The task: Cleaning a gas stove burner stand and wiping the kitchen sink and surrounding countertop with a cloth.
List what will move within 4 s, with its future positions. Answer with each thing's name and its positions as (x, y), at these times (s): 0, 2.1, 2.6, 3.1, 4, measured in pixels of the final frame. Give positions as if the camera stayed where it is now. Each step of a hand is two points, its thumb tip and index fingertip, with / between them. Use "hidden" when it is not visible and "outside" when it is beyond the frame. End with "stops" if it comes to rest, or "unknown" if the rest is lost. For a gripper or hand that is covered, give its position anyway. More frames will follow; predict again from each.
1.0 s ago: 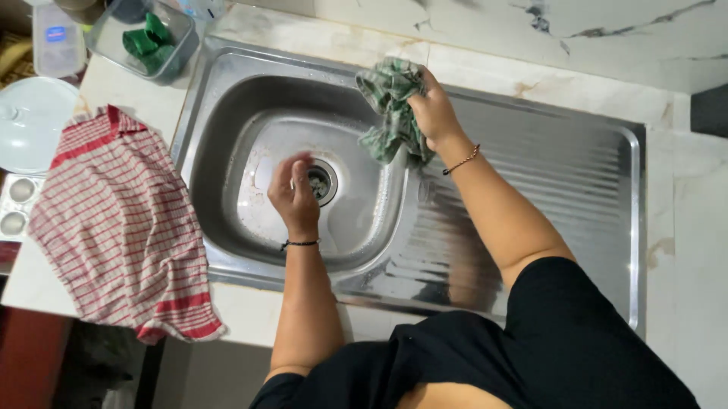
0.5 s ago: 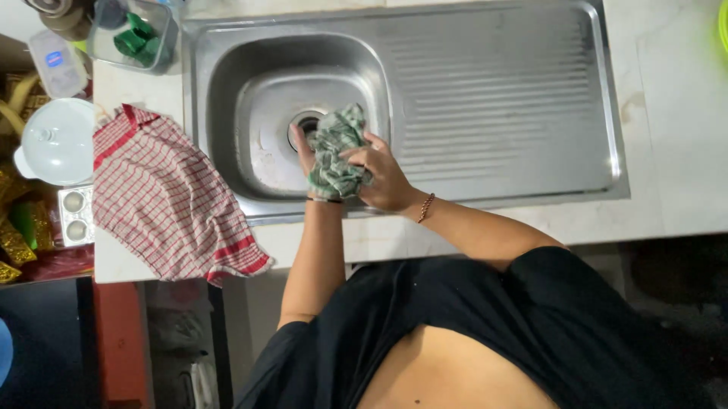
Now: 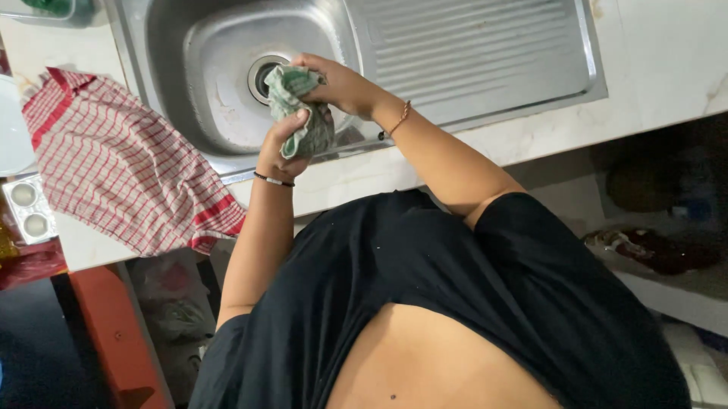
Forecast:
green checked cloth: (299, 110) hidden (493, 39) (535, 82) outside

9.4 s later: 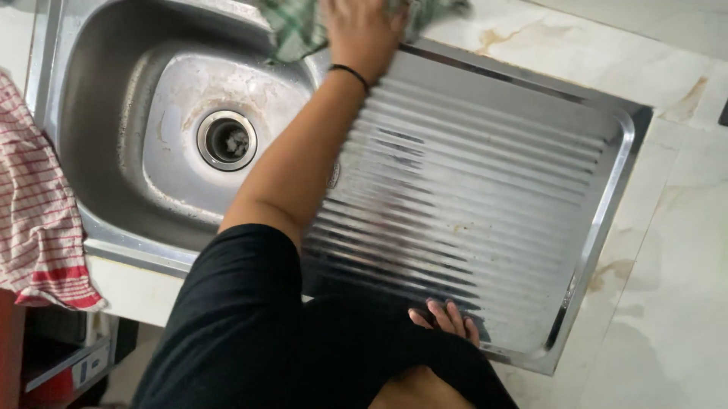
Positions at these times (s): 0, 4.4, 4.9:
right hand: (418, 328)/(416, 307) (405, 279)/(406, 264) (394, 284)/(397, 271)

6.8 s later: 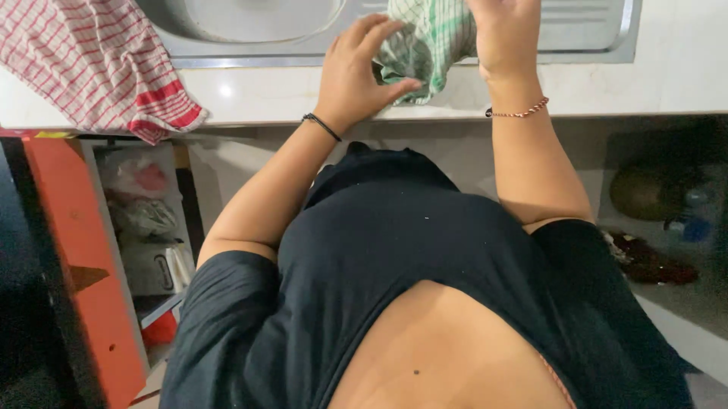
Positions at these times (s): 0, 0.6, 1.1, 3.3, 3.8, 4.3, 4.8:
green checked cloth: (427, 45) (376, 39) (421, 51) outside outside (483, 88) (453, 96)
left hand: (418, 75)/(398, 21) outside (386, 86)/(392, 66) (419, 114)/(402, 72) (458, 116)/(443, 73) (281, 128)/(253, 110) (251, 96)/(246, 96)
right hand: outside outside/(498, 7) outside outside outside (440, 92)/(459, 57) (421, 89)/(440, 51)

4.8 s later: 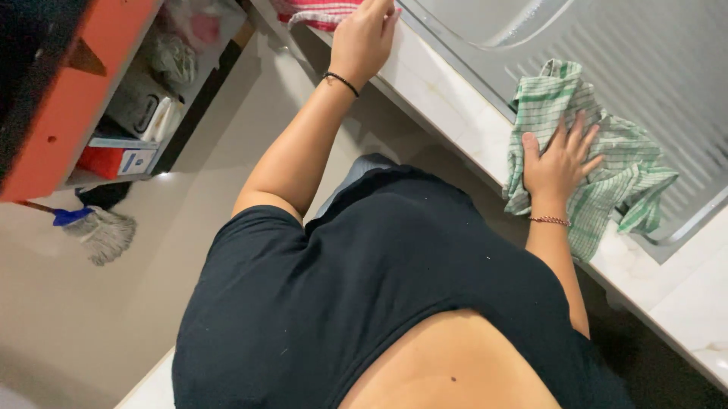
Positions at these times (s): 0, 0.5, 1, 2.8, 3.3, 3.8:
green checked cloth: (582, 159) (593, 98) hidden hidden hidden hidden
left hand: (392, 15)/(387, 11) outside outside unknown
right hand: (525, 133)/(562, 116) (488, 112)/(521, 79) (432, 87)/(447, 61) unknown

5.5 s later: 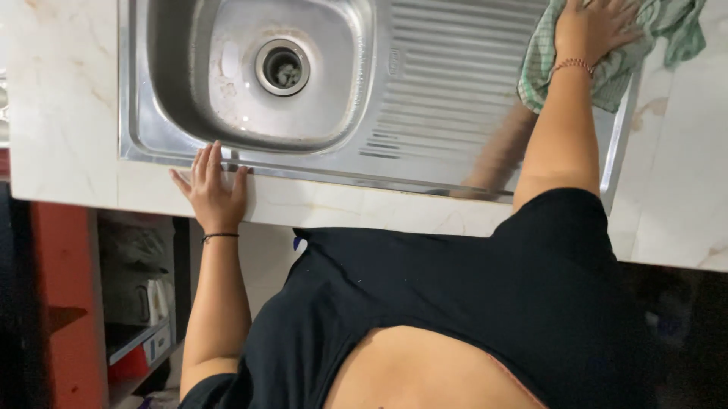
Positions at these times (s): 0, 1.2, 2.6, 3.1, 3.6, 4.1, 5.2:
green checked cloth: (597, 51) (229, 172) (451, 19) outside (316, 192) (184, 288) (135, 124)
left hand: (243, 168)/(216, 143) (266, 118)/(254, 99) (269, 140)/(258, 131) (263, 171)/(250, 167) (262, 170)/(226, 151) (224, 244)/(196, 194) (223, 237)/(170, 219)
right hand: outside (388, 132)/(395, 111) (406, 47)/(402, 12) outside (423, 164)/(407, 131) (301, 228)/(268, 212) (126, 140)/(115, 115)

